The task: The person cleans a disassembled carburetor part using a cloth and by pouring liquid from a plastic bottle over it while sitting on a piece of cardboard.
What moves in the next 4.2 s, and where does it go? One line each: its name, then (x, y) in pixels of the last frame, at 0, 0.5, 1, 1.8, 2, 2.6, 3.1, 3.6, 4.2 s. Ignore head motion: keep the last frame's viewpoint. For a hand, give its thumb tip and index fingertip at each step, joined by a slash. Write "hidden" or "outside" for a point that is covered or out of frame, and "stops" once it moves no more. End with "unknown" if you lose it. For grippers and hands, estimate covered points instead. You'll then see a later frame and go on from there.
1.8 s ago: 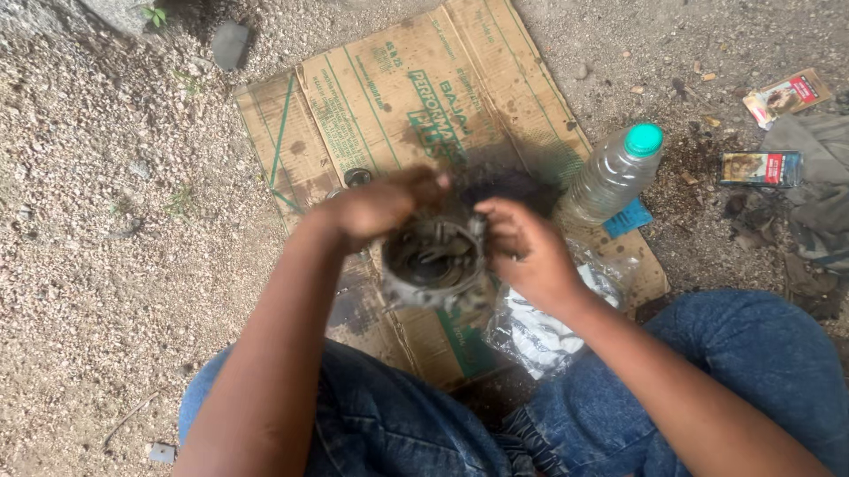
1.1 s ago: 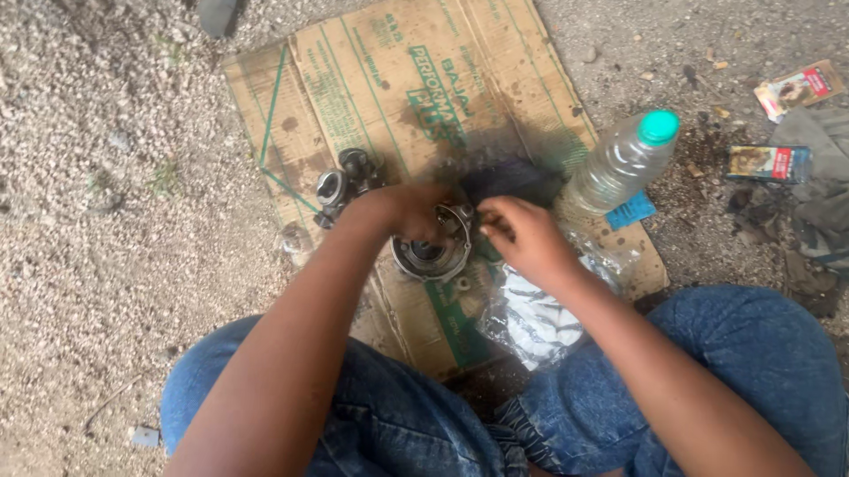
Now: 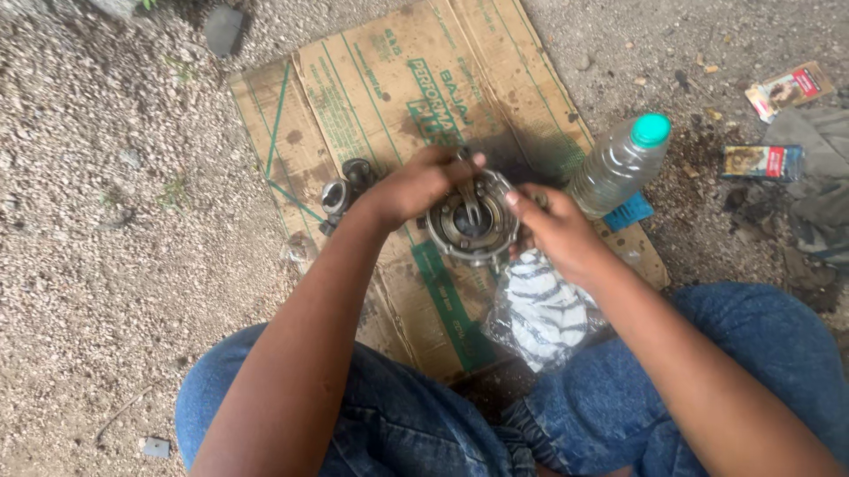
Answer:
round metal carburetor housing: (472, 217) (457, 209) (458, 201) (443, 150) (439, 151) (444, 152) (447, 156) (463, 163) (465, 163)
clear plastic bottle with green cap: (616, 168) (616, 168) (584, 166) (555, 291) (555, 292) (560, 290) (561, 290) (576, 284) (575, 286)
left hand: (478, 152)/(459, 156) (418, 140)/(445, 160) (408, 137)/(445, 145) (397, 103)/(413, 108) (395, 103)/(425, 118) (400, 103)/(421, 116) (407, 104)/(425, 123) (427, 117)/(436, 126) (424, 118)/(439, 124)
right hand: (512, 193)/(500, 203) (538, 195)/(517, 191) (557, 211)/(600, 141) (536, 259)/(519, 239) (535, 259)/(513, 245) (541, 253)/(523, 242) (543, 253)/(522, 244) (558, 244)/(537, 241) (551, 246)/(533, 248)

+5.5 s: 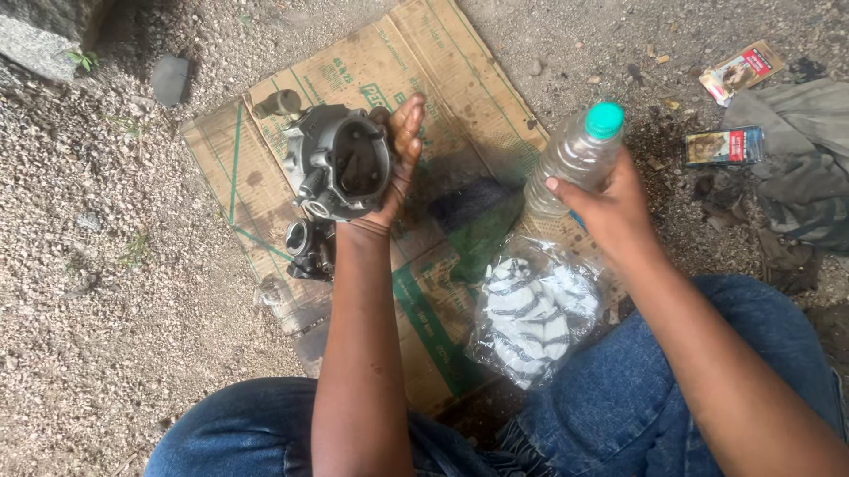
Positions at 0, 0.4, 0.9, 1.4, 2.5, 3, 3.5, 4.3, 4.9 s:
round metal carburetor housing: (342, 162) (329, 170) (327, 109) (345, 92) (450, 158) stops
clear plastic bottle with green cap: (574, 164) (570, 169) (570, 169) (580, 175) (534, 277) (519, 277) (527, 269) (528, 267) (524, 274)
left hand: (340, 129)/(383, 112) (335, 134)/(370, 129) (374, 122)/(385, 136) (350, 94)/(310, 106) (414, 143)/(419, 133) (426, 140)/(424, 131) stops
right hand: (550, 185)/(577, 137) (549, 188)/(573, 140) (548, 189)/(573, 139) (555, 190)/(580, 144) (512, 249)/(503, 202) (502, 237)/(493, 196) (514, 222)/(500, 193) (516, 219)/(499, 198) (511, 229)/(495, 214)

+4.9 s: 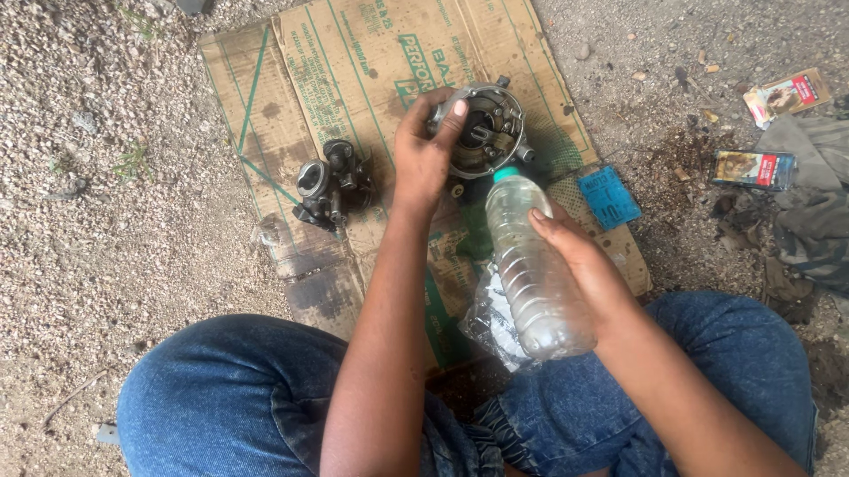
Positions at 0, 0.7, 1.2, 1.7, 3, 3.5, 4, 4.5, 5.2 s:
clear plastic bottle with green cap: (536, 265) (532, 264) (524, 272) (519, 276) (523, 263) stops
left hand: (461, 107)/(457, 97) (471, 110)/(461, 99) (476, 117)/(462, 101) (475, 117)/(461, 103) (491, 133)/(479, 113) stops
right hand: (535, 217)/(517, 200) (528, 218)/(524, 188) (518, 224)/(509, 198) (510, 228)/(502, 200) (517, 215)/(515, 184) stops

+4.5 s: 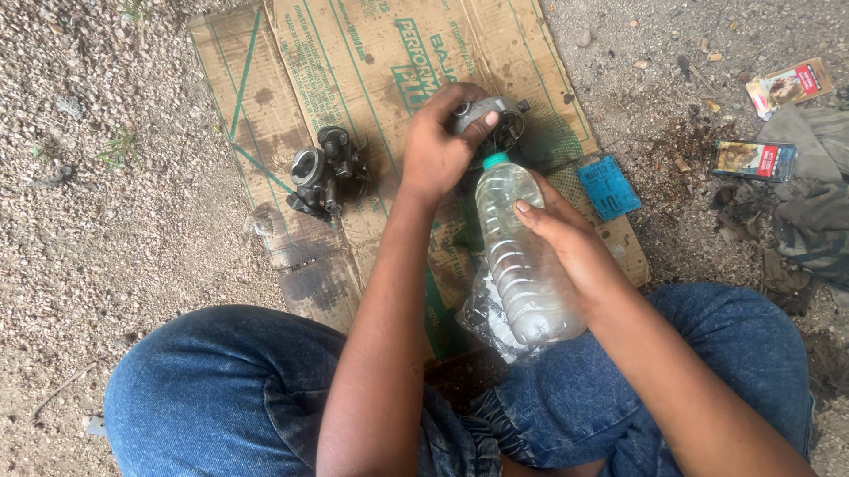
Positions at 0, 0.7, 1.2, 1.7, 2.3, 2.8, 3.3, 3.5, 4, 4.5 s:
round metal carburetor housing: (487, 126) (487, 125) (480, 128) (480, 131) (468, 129) (490, 160) (485, 183) (486, 167) (515, 134) (506, 129)
clear plastic bottle with green cap: (527, 252) (527, 255) (540, 219) (701, 102) (681, 111) stops
left hand: (495, 119)/(481, 101) (494, 121)/(481, 101) (479, 110)/(468, 98) (475, 109)/(465, 100) (425, 98)/(432, 108) (449, 142)/(445, 138) (356, 97)/(358, 88) (356, 89)/(369, 85) (385, 91)/(430, 102) (367, 100)/(408, 111)
right hand: (522, 206)/(518, 173) (520, 208)/(516, 173) (529, 223)/(552, 166) (675, 119)/(723, 80) (649, 127)/(695, 101) (539, 139)/(536, 121) (519, 151)/(519, 143) (521, 139)/(519, 132) (560, 95)/(561, 97) (542, 115)/(554, 105)

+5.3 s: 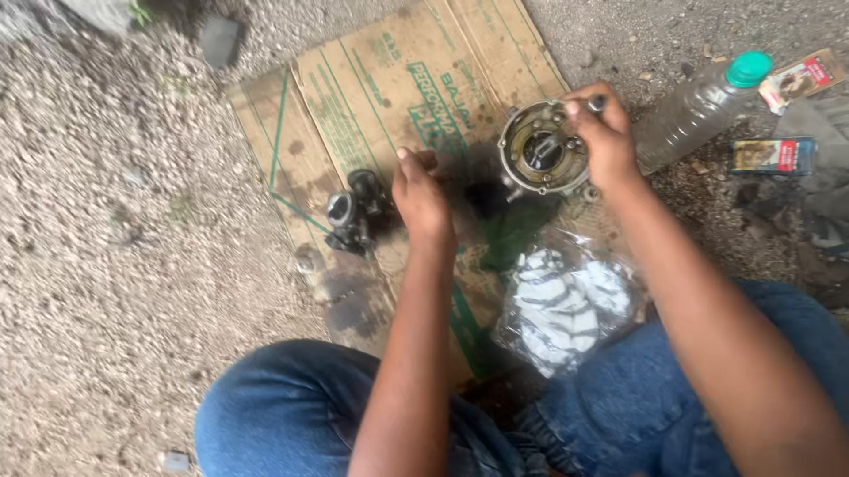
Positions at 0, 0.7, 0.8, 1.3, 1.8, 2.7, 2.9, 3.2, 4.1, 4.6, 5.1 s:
round metal carburetor housing: (545, 148) (529, 145) (523, 145) (548, 168) outside (797, 19) (818, 16) outside hidden hidden (825, 49)
left hand: (397, 152)/(427, 154) (498, 161)/(488, 152) (491, 159)/(483, 142) (435, 130)/(455, 120) (448, 142)/(465, 137) (450, 144)/(462, 143) (448, 145)/(461, 145) (447, 142)/(459, 140) (466, 137)/(472, 134) (462, 138)/(469, 136) (461, 150)/(465, 150)
right hand: (580, 102)/(582, 101) (562, 109)/(559, 100) (556, 118)/(552, 98) (590, 188)/(599, 133) outside (813, 55)/outside (818, 52)/(843, 20) outside (848, 52)/(845, 40) (845, 59)/(848, 45) (846, 52)/outside

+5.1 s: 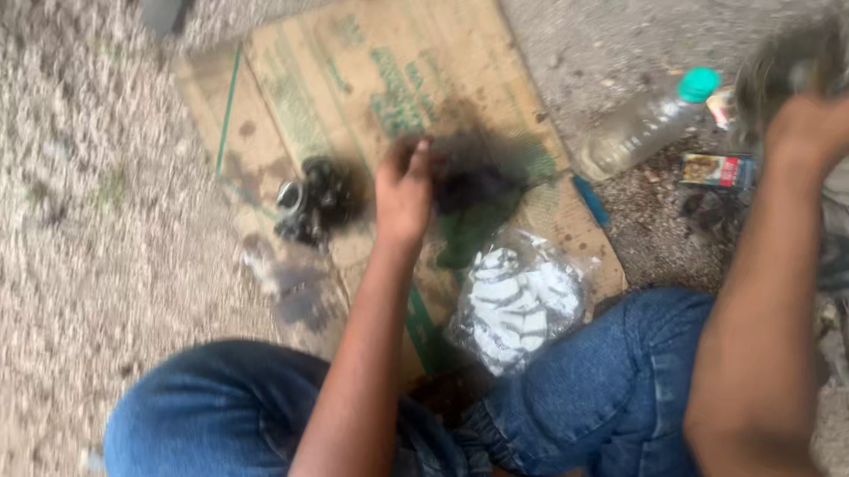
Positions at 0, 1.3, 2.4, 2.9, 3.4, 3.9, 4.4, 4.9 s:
round metal carburetor housing: (793, 73) hidden hidden (528, 154) (451, 160) (445, 165) (446, 186) (461, 195)
small dark cloth: (475, 189) (475, 189) (475, 189) (490, 197) (502, 203) (466, 140) (472, 176) (491, 184)
left hand: (431, 155)/(437, 155) (431, 160)/(437, 158) (435, 171)/(444, 174) (478, 145)/(495, 135) (413, 137)/(416, 145) (438, 154)/(433, 159) (453, 165)/(432, 176) (464, 192)/(449, 205)
right hand: (812, 78)/(824, 61) (795, 74)/(823, 47) unknown

